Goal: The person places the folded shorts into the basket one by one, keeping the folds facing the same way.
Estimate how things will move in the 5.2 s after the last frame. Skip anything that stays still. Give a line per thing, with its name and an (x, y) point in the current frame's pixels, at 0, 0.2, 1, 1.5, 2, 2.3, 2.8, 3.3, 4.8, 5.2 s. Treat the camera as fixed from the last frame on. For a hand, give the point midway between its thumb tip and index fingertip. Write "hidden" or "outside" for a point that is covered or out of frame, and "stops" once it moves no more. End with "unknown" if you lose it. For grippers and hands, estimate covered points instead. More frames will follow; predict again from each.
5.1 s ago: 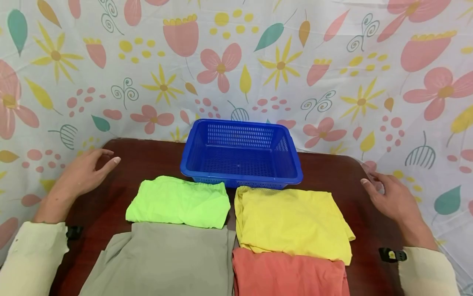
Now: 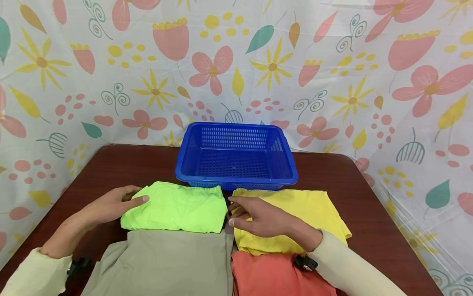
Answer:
right hand: (236, 210) (233, 210) (230, 204) (224, 203) (218, 204) (218, 202) (216, 203) (224, 197) (225, 197) (217, 203)

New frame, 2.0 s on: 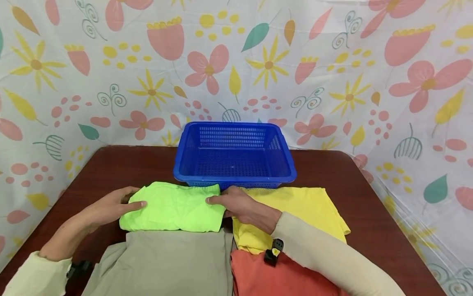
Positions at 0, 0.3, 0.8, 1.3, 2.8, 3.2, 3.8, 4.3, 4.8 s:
neon green folded shorts: (174, 208) (175, 208) (175, 208) (174, 208) (172, 209) (170, 213) (169, 220) (174, 227) (184, 225)
left hand: (151, 198) (151, 198) (151, 197) (152, 199) (151, 193) (150, 193) (151, 196) (153, 204) (159, 204)
right hand: (216, 203) (217, 202) (214, 203) (223, 197) (223, 196) (216, 202) (212, 210) (220, 213) (230, 208)

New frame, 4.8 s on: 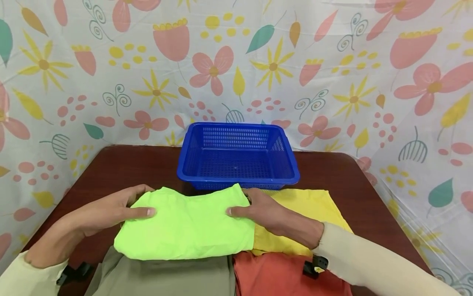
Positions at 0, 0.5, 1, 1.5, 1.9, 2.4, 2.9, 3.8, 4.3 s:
neon green folded shorts: (187, 225) (196, 215) (205, 206) (214, 197) (218, 191) (224, 181) (227, 172) (231, 154) (235, 149)
left hand: (162, 204) (170, 197) (178, 189) (185, 181) (191, 175) (198, 166) (203, 157) (207, 138) (213, 136)
right hand: (234, 209) (244, 201) (254, 192) (260, 183) (262, 179) (266, 170) (268, 162) (269, 144) (272, 139)

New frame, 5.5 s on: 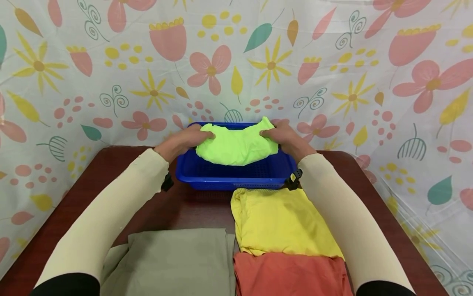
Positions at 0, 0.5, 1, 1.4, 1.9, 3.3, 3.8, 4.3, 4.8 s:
neon green folded shorts: (236, 146) (236, 151) (235, 155) (234, 156) stops
left hand: (217, 133) (218, 135) (219, 138) (218, 139) (215, 137) (207, 127) (200, 135) (191, 153) (192, 176)
right hand: (270, 130) (271, 133) (269, 136) (267, 139) (267, 141) (272, 138) (278, 140) (282, 156) (291, 180)

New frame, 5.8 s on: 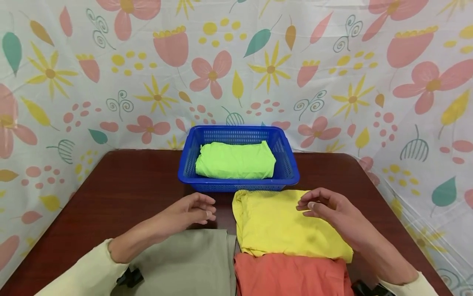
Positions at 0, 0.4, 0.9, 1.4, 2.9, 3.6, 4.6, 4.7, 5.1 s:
left hand: (219, 206) (230, 209) (238, 210) (244, 210) (254, 212) (260, 214) (265, 217) stops
right hand: (312, 201) (326, 196) (341, 190) (348, 193) (337, 210) (328, 210) (324, 209) stops

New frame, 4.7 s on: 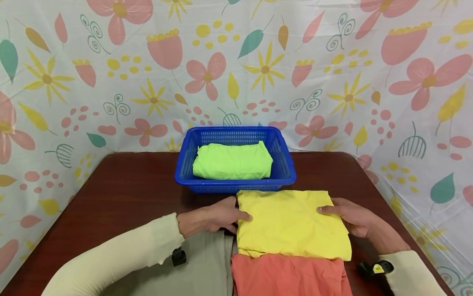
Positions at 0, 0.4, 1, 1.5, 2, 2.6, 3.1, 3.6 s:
left hand: (261, 218) (261, 217) (260, 216) (260, 214) (258, 213) (257, 210) stops
right hand: (321, 209) (322, 209) (323, 207) (326, 205) (328, 203) (328, 201) stops

